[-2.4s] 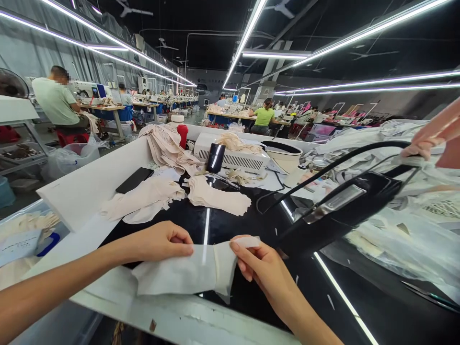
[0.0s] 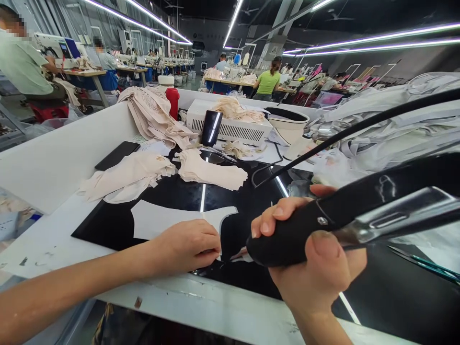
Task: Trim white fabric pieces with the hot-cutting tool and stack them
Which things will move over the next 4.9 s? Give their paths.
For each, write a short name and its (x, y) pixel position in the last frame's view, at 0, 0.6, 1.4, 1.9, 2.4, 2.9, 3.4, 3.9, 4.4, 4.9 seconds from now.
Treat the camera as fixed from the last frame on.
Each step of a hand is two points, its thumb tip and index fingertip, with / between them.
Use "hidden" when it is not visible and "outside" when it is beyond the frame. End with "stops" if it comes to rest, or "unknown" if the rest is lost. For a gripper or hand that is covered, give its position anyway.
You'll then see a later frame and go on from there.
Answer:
white fabric piece: (176, 217) (175, 217) (175, 216) (174, 217) (175, 217) (175, 217) (175, 217) (177, 216) (163, 221) (160, 223)
black hot-cutting tool: hidden hidden hidden (328, 213) (330, 210) (328, 210) (324, 210) (331, 216) (394, 198) (372, 192)
left hand: (216, 252)/(214, 260) (222, 249)/(218, 258) (213, 249)/(218, 258) (215, 256)/(218, 262) (214, 255)/(218, 263) (214, 256)/(218, 264) (214, 257)/(218, 263) (214, 260)/(216, 266) (215, 266)/(218, 271) (227, 252)/(233, 242)
right hand: (309, 220)/(315, 189) (281, 225)/(293, 194) (281, 225)/(294, 195) (281, 221)/(294, 194) (281, 216)/(296, 192) (280, 216)/(293, 192) (277, 215)/(292, 192) (270, 220)/(286, 197) (316, 191)/(325, 188) (300, 193)/(310, 189)

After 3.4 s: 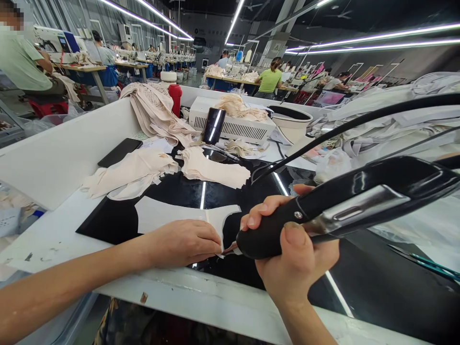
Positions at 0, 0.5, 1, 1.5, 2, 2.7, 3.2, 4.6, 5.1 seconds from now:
white fabric piece: (178, 214) (180, 213) (166, 217) (163, 220) (161, 219) stops
black hot-cutting tool: (341, 207) (342, 212) (382, 197) (358, 193) (350, 190) (349, 192) (363, 201) (358, 200) (358, 200)
left hand: (217, 254)/(221, 259) (217, 257)/(218, 262) (219, 263)/(221, 268) (229, 248)/(235, 239) (223, 246)/(230, 235) (226, 245)/(232, 237) (225, 242)/(232, 238) stops
right hand: (285, 213)/(299, 190) (278, 217)/(293, 194) (323, 189)/(331, 186) (307, 191)/(316, 187) (302, 190)/(312, 188) (293, 190)/(311, 191) (310, 195)/(323, 186) stops

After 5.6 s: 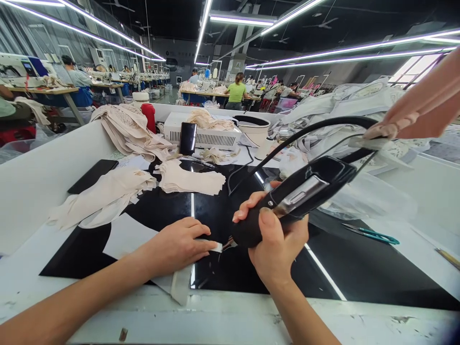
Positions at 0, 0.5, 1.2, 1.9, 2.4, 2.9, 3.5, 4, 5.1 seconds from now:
white fabric piece: (141, 238) (141, 237) (146, 239) (147, 239) (147, 239) (147, 239) (148, 239) (149, 239) (163, 247)
black hot-cutting tool: (295, 199) (300, 204) (304, 205) (277, 192) (292, 195) (285, 201) (298, 204) (307, 214) (293, 199)
left hand: (207, 250)/(216, 247) (202, 250)/(207, 254) (195, 253)/(204, 260) (197, 254)/(205, 261) (196, 254)/(206, 260) (198, 255)/(207, 259) (195, 253)/(207, 256) (175, 257)/(192, 262) (213, 298)/(206, 261)
right hand: (259, 201)/(271, 187) (259, 207)/(274, 194) (261, 208)/(275, 193) (241, 196)/(255, 185) (253, 198)/(268, 186) (246, 206)/(259, 189) (254, 209)/(268, 192) (253, 219)/(273, 199) (247, 205)/(264, 190)

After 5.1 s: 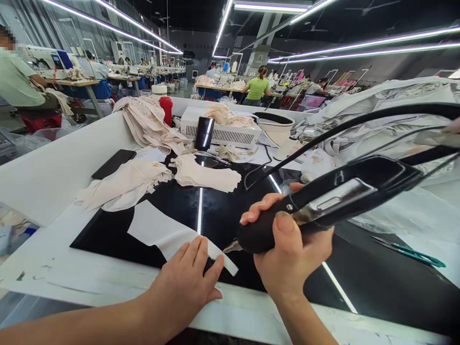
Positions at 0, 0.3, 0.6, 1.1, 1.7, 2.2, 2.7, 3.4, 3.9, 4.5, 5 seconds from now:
white fabric piece: (175, 238) (174, 237) (175, 237) (174, 230) (174, 229) (175, 228) (202, 239) (204, 242) (190, 239) (195, 228) (196, 228)
black hot-cutting tool: (329, 202) (306, 196) (293, 190) (307, 202) (287, 189) (275, 183) (331, 201) (339, 222) (345, 219) stops
left hand: (221, 292)/(217, 256) (222, 293)/(218, 257) (223, 295)/(219, 258) (215, 286)/(212, 257) (211, 290)/(211, 259) (209, 272)/(210, 255) (186, 250)/(194, 251) (196, 248)/(193, 253) (219, 271)/(219, 281) (213, 265)/(216, 260) (210, 264)/(219, 259)
right hand: (273, 204)/(292, 190) (256, 199)/(274, 187) (249, 194)/(266, 183) (250, 205)/(274, 190) (240, 193)/(260, 182) (234, 187)/(253, 178) (278, 203)/(293, 187) (278, 224)/(294, 205) stops

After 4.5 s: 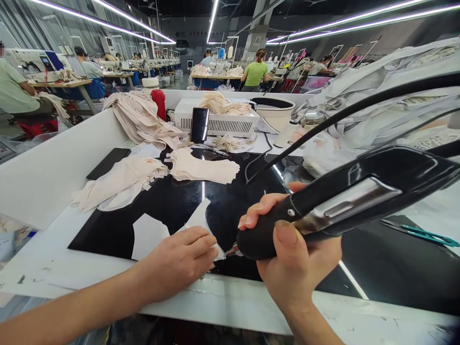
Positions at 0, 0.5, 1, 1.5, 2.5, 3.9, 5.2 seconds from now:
white fabric piece: (194, 222) (195, 222) (194, 220) (196, 219) (200, 244) (189, 269) (192, 269)
black hot-cutting tool: (345, 203) (337, 200) (310, 184) (296, 176) (298, 186) (263, 172) (230, 155)
left hand: (213, 258)/(216, 253) (210, 257)/(219, 251) (210, 256)/(218, 252) (212, 257)/(218, 252) (203, 266)/(206, 249) (192, 233)/(200, 236) (193, 242)/(203, 239)
right hand: (274, 211)/(291, 189) (273, 212)/(290, 189) (263, 192)/(282, 176) (256, 188)/(272, 174) (252, 197)/(270, 179) (234, 187)/(253, 177) (219, 170)/(238, 159)

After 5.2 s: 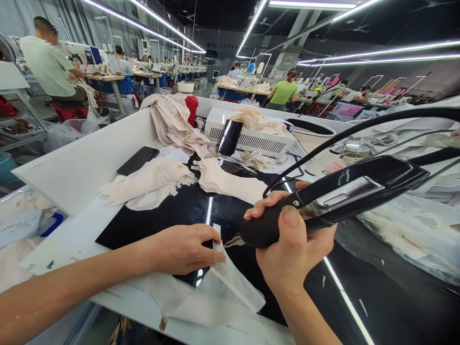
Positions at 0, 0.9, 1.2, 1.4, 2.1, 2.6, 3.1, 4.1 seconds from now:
white fabric piece: (210, 292) (223, 298) (221, 293) (221, 283) (249, 163) (227, 180) (232, 182) (235, 184)
black hot-cutting tool: (334, 198) (436, 214) outside stops
left hand: (214, 261)/(223, 260) (229, 266)/(228, 268) (220, 256)/(221, 259) (224, 244)/(228, 247) (218, 156)/(217, 156) (200, 179)/(205, 182) (195, 172)/(207, 174) (182, 179)/(177, 170)
right hand: (279, 199)/(297, 189) (352, 223)/(382, 203) (274, 258)/(271, 240) (224, 252)/(219, 235) (258, 175)/(254, 176) (253, 192)/(240, 190) (259, 197)/(245, 195) (204, 218)/(206, 195)

